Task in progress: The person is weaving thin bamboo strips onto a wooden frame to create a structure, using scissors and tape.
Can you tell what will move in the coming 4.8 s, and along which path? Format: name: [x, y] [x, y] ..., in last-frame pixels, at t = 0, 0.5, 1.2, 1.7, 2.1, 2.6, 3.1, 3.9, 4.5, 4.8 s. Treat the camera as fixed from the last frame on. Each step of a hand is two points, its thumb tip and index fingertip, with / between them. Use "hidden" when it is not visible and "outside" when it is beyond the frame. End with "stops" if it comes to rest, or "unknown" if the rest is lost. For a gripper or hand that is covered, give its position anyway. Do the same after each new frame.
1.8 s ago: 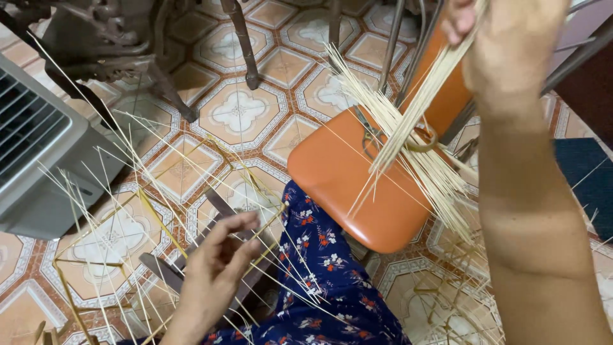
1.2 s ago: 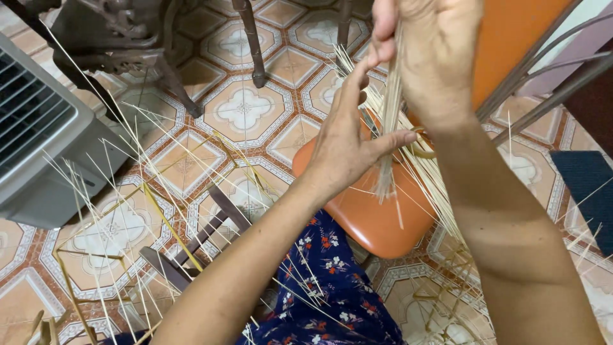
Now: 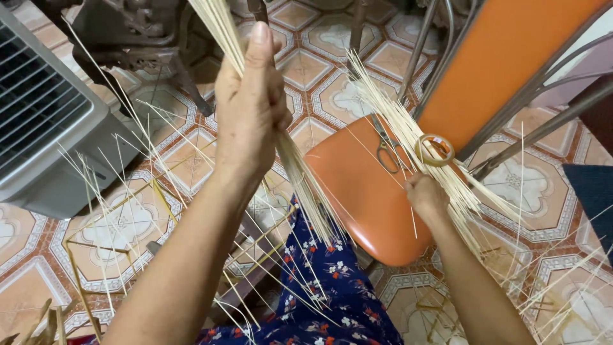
long bundle of pale bamboo strips: [261, 101] [140, 141] [239, 186] [200, 195] [210, 188] [187, 196] [130, 203] [206, 224] [215, 222] [204, 232]
left hand: [255, 32]/[272, 56] [113, 21]/[166, 57] [243, 221]/[246, 211] [222, 223]/[235, 218] [226, 224]/[241, 225] [209, 209]/[223, 212] [149, 213]/[167, 211] [196, 255]/[203, 232] [208, 281]/[190, 241] [209, 279]/[209, 253]
right hand: [404, 185]/[410, 186] [412, 182]/[412, 186] [298, 279]/[291, 274] [286, 294]/[280, 292] [273, 212]/[264, 183] [232, 243]/[219, 245] [261, 220]/[244, 230] [236, 244]/[227, 247] [218, 265]/[218, 270] [235, 264]/[222, 267]

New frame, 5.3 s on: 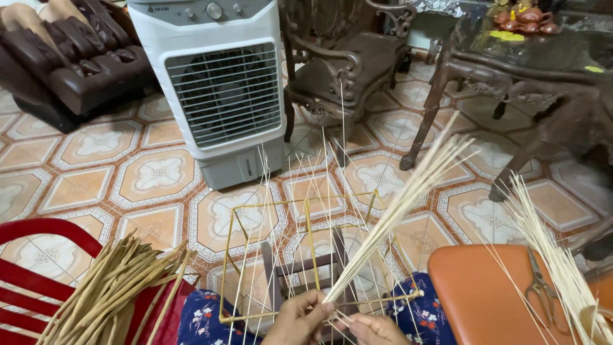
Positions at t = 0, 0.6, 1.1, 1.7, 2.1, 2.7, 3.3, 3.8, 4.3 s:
long bundle of pale bamboo strips: [352, 271] [350, 263] [344, 263] [352, 284] [336, 283] [358, 283] [371, 295] [319, 278] [299, 274]
left hand: [331, 305]/[328, 311] [335, 312]/[333, 308] [330, 314]/[327, 311] [342, 324]/[339, 324] [332, 315]/[330, 319] [343, 322]/[339, 324] [350, 335]/[348, 330] [320, 336]/[320, 314] [293, 323]/[296, 325]
right hand: [353, 326]/[338, 328] [364, 319]/[362, 333] [356, 315]/[353, 324] [361, 303]/[357, 311] [355, 313]/[349, 327] [372, 309]/[363, 312] [371, 313]/[365, 315] [362, 314]/[355, 329] outside

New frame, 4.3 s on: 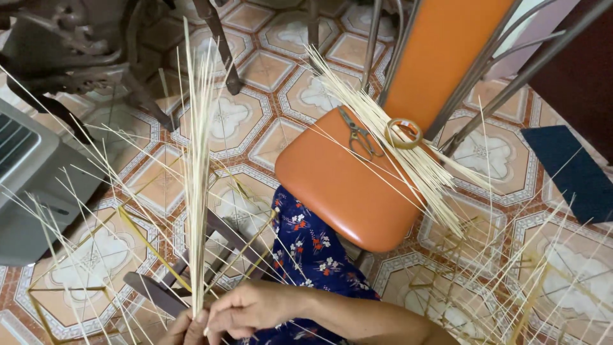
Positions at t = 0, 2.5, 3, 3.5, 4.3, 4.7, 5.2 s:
long bundle of pale bamboo strips: [197, 264] [399, 133] stops
slim bundle of pale bamboo strips: hidden [362, 151] [362, 176] [337, 190] [334, 190] [320, 188] [318, 199]
short bundle of pale bamboo strips: hidden hidden hidden hidden [377, 174] [356, 188] [359, 189]
right hand: [217, 325]/[224, 339] [378, 183]/[383, 172] [377, 206]/[381, 196] [352, 221]/[361, 205] [384, 185]/[388, 184] [364, 212]/[368, 204] [351, 200]/[376, 175]

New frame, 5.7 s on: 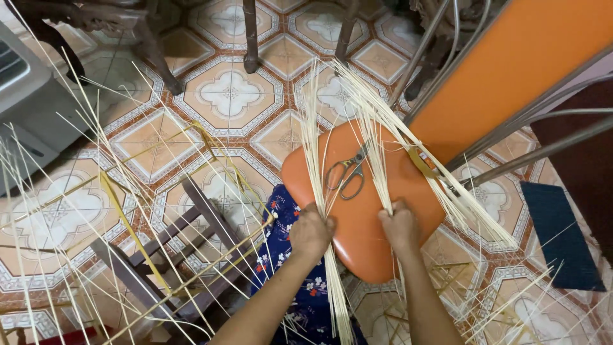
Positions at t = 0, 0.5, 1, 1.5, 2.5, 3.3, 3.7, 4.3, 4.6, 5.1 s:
slim bundle of pale bamboo strips: [321, 206] [305, 196] [298, 172] [369, 190] [425, 180] [425, 180] [425, 180] [425, 180] [425, 180] hidden
short bundle of pale bamboo strips: [385, 196] [404, 193] [410, 172] [377, 175] [458, 145] [349, 189] [322, 182] stops
metal scissors: [351, 171] [351, 171] [351, 171] [351, 171] [344, 167] [299, 187] [292, 211] [312, 220] [359, 190] [387, 197]
left hand: [330, 219]/[315, 209] [309, 195]/[314, 196] [307, 174]/[315, 176] [371, 231]/[359, 193] [340, 209]/[347, 189] [319, 220]/[315, 214] [295, 220]/[293, 219] [319, 267]/[317, 259] [323, 292]/[326, 263] outside
right hand: [383, 212]/[390, 212] [407, 195]/[392, 192] [408, 200]/[396, 196] [369, 194]/[366, 192] [399, 182]/[389, 184] [369, 219]/[365, 222] [385, 218]/[383, 213] [361, 224]/[341, 213] [374, 215]/[373, 202] [387, 211]/[400, 196]

